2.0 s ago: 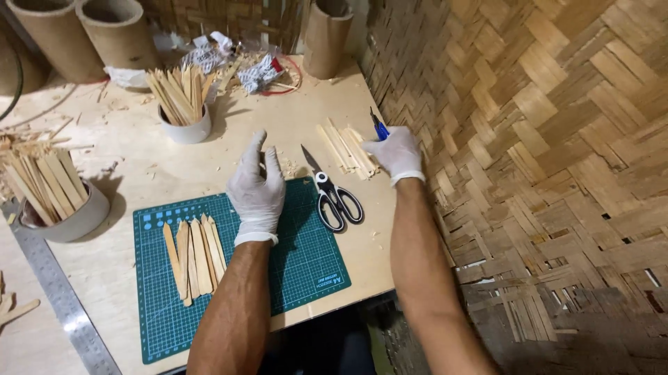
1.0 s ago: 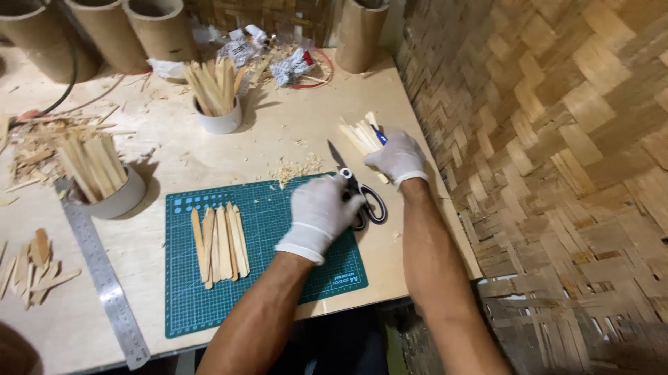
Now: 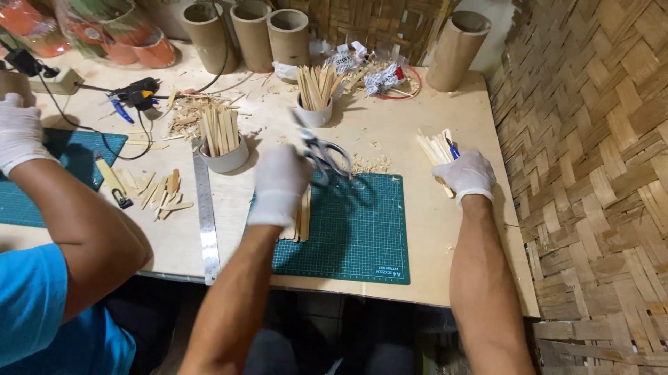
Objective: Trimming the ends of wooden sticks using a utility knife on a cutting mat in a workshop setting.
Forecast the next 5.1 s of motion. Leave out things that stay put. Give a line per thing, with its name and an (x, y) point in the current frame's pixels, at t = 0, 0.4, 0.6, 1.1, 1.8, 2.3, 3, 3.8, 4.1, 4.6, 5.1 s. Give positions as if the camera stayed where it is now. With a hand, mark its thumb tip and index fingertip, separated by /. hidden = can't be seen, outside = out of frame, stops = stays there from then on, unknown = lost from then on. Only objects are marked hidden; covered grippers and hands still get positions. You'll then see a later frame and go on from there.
black and white scissors: (316, 147) (286, 126) (274, 121) (282, 129) stops
blue-handled cutters: (454, 151) (454, 148) (450, 150) (474, 157) (408, 145) (402, 162) stops
flat wooden stick: hidden hidden hidden hidden (381, 152) (377, 174) (376, 175) (374, 176) (371, 173) stops
left hand: (306, 167)/(304, 169) (276, 131)/(276, 131) (301, 133)/(299, 137) (389, 166)/(390, 160) (377, 141)/(378, 134) (389, 159)/(391, 142) (387, 163)/(390, 151) (381, 164)/(387, 162) (379, 161)/(382, 159) (374, 153)/(380, 149) (384, 154)/(385, 143)
right hand: (435, 176)/(453, 166) (435, 179)/(452, 169) (432, 180)/(448, 174) (462, 171)/(468, 177) (380, 154)/(388, 157) (384, 164)/(395, 172) (389, 163)/(393, 167) (383, 165)/(395, 173) stops

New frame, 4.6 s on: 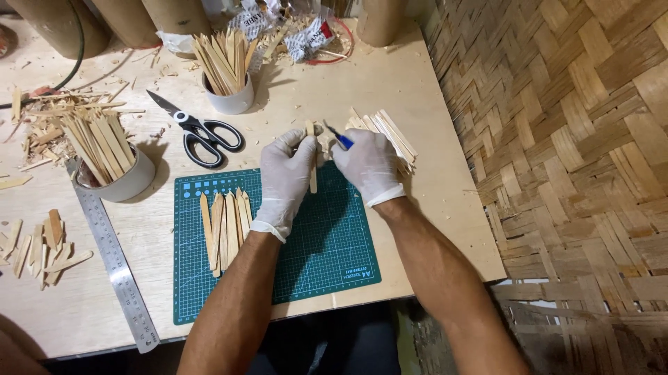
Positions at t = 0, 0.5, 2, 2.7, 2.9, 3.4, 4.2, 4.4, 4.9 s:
blue-handled cutters: (341, 140) (344, 144) (342, 138) (386, 120) (399, 125) (396, 129) (348, 139) (348, 142) (350, 145)
left hand: (315, 138)/(321, 132) (327, 140)/(325, 126) (332, 139)/(326, 129) (317, 129)/(312, 124) (254, 138)/(244, 111) (321, 154)/(320, 144) (325, 132)/(321, 125) (336, 136)/(332, 127) (338, 142)/(331, 131)
right hand: (331, 141)/(343, 152) (330, 148)/(342, 159) (333, 140)/(345, 149) (374, 130)/(380, 138) (390, 141)/(393, 144) (395, 146)/(397, 148) (329, 150)/(337, 157) (328, 143)/(339, 153) (334, 145)/(342, 152)

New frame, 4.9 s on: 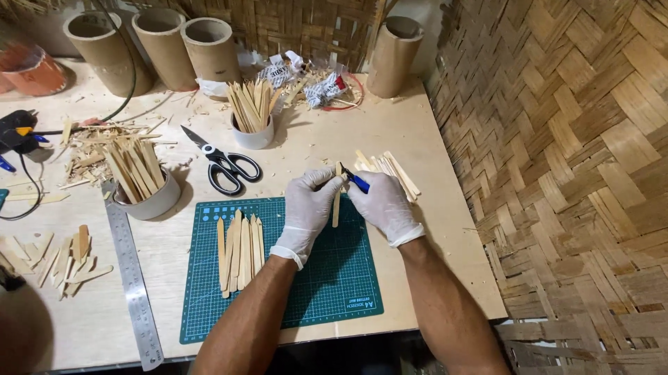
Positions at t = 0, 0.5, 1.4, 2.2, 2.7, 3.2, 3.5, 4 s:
flat wooden stick: (337, 195) (335, 196) (337, 193) (328, 184) (330, 194) stops
left hand: (346, 179)/(340, 168) (346, 179)/(341, 168) (343, 178)/(340, 170) (330, 169)/(336, 161) (335, 172)/(333, 162) stops

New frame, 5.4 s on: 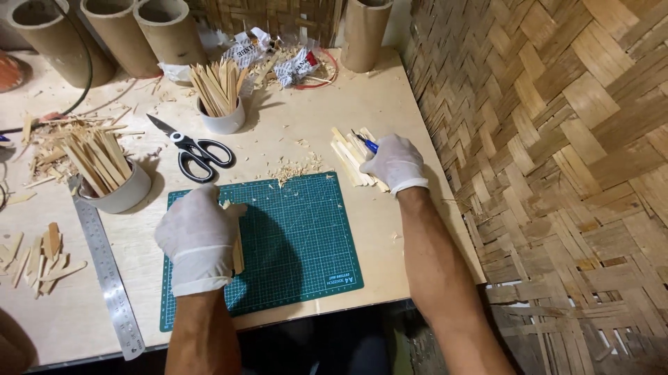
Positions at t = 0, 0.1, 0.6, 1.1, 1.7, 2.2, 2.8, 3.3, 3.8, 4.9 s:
blue-handled cutters: (368, 144) (367, 143) (372, 133) (337, 147) (330, 157) (334, 158) (333, 158) (333, 152) (332, 149) (329, 157)
flat wooden stick: hidden hidden (359, 162) (309, 166) stops
left hand: (238, 209)/(219, 195) (261, 189)/(240, 181) (324, 161)/(320, 148) (310, 146)/(309, 143) (312, 154)/(309, 142) (316, 156)/(311, 145) (315, 156)/(312, 144) (316, 152)/(316, 147) (316, 151)/(318, 148) (315, 152)/(308, 144)
right hand: (370, 164)/(372, 159) (368, 162)/(373, 159) (358, 152)/(360, 155) (320, 149)/(327, 161) (311, 159)/(328, 172) (320, 159)/(329, 164) (325, 162)/(329, 164) (326, 155)/(333, 162) (324, 150)/(332, 161) (313, 161)/(327, 167)

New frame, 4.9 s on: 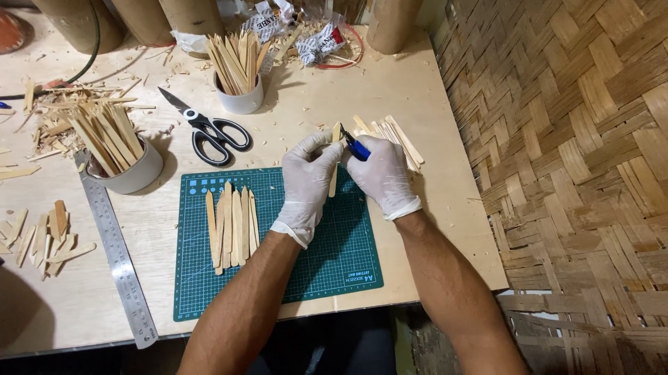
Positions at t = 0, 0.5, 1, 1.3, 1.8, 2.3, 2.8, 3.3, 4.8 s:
blue-handled cutters: (356, 147) (355, 148) (356, 147) (357, 146) (361, 146) (362, 142) (355, 139) (417, 117) (357, 144)
flat wooden stick: (334, 160) (334, 161) (334, 162) (337, 162) (342, 160) (342, 160) (337, 160) (325, 176) hidden
left hand: (343, 141)/(335, 131) (344, 143)/(338, 133) (350, 142)/(344, 130) (354, 144)/(348, 133) (350, 146)/(344, 136) (349, 146)/(341, 136) (343, 144)/(339, 138) (339, 149)/(322, 126) (329, 142)/(331, 127)
right hand: (339, 150)/(353, 157) (338, 150)/(352, 158) (343, 151)/(353, 156) (346, 151)/(355, 156) (346, 153)/(351, 153) (354, 151)/(357, 154) (350, 147)/(351, 150) (402, 130)/(407, 130) (341, 146)/(354, 159)

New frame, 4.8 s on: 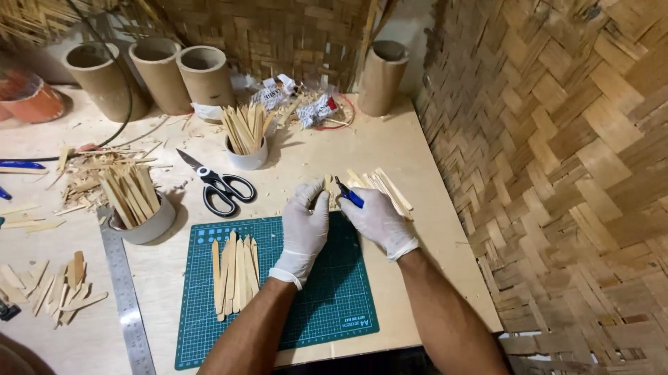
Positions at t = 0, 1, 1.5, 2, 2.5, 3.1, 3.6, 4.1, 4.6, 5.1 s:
flat wooden stick: (328, 190) (336, 193) (337, 207) (335, 208) (331, 207) (331, 206) (333, 207) (334, 207) (331, 206) (328, 195)
left hand: (326, 194)/(327, 181) (333, 196)/(335, 189) (340, 194)/(347, 187) (346, 196)/(341, 194) (341, 198)/(337, 192) (340, 200)/(334, 192) (344, 200)/(338, 190) (346, 199)/(340, 190) (342, 198)/(337, 190) (325, 187)/(335, 194)
right hand: (336, 197)/(348, 209) (342, 197)/(356, 208) (346, 193)/(351, 200) (344, 195)/(355, 202) (340, 199)/(350, 205) (339, 199)/(350, 207) (342, 202)/(351, 209) (345, 200)/(353, 206) (344, 197)/(349, 203) (348, 192)/(351, 188)

